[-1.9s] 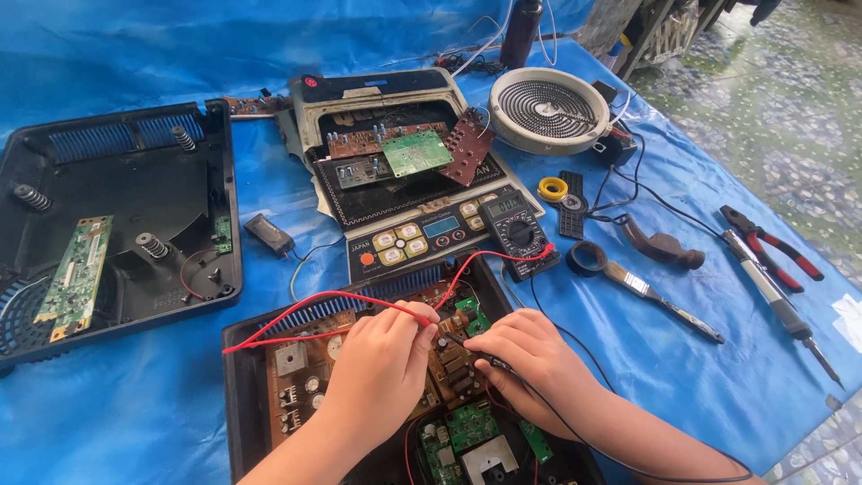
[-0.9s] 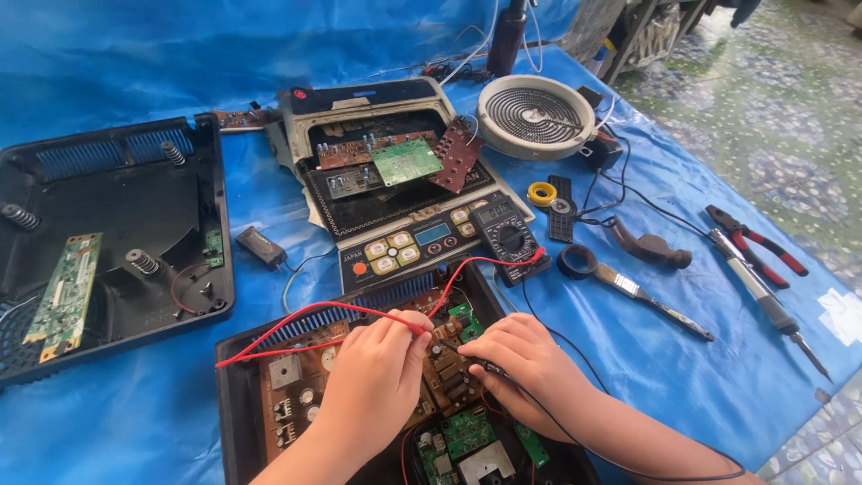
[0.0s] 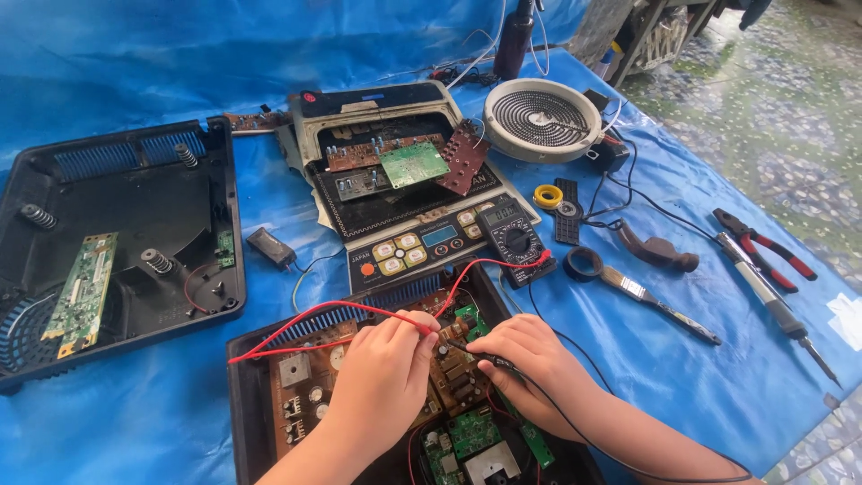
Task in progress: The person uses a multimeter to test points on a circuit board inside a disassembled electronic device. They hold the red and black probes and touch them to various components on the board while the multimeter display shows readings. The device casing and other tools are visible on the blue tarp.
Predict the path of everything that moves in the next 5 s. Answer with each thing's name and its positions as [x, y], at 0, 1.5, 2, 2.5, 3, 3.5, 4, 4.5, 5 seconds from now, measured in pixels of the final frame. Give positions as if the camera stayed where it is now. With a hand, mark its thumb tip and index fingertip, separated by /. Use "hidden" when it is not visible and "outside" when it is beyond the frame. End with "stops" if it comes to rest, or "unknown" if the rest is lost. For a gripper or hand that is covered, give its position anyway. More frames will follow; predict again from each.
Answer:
black multimeter probe: [483, 356] [496, 364] [502, 360] [500, 360] [506, 340] [518, 315] stops
right hand: [481, 366]/[470, 354] [494, 372]/[480, 362] [498, 366]/[487, 359] [498, 368]/[486, 360] [509, 330]/[496, 342] [526, 306]/[513, 316] stops

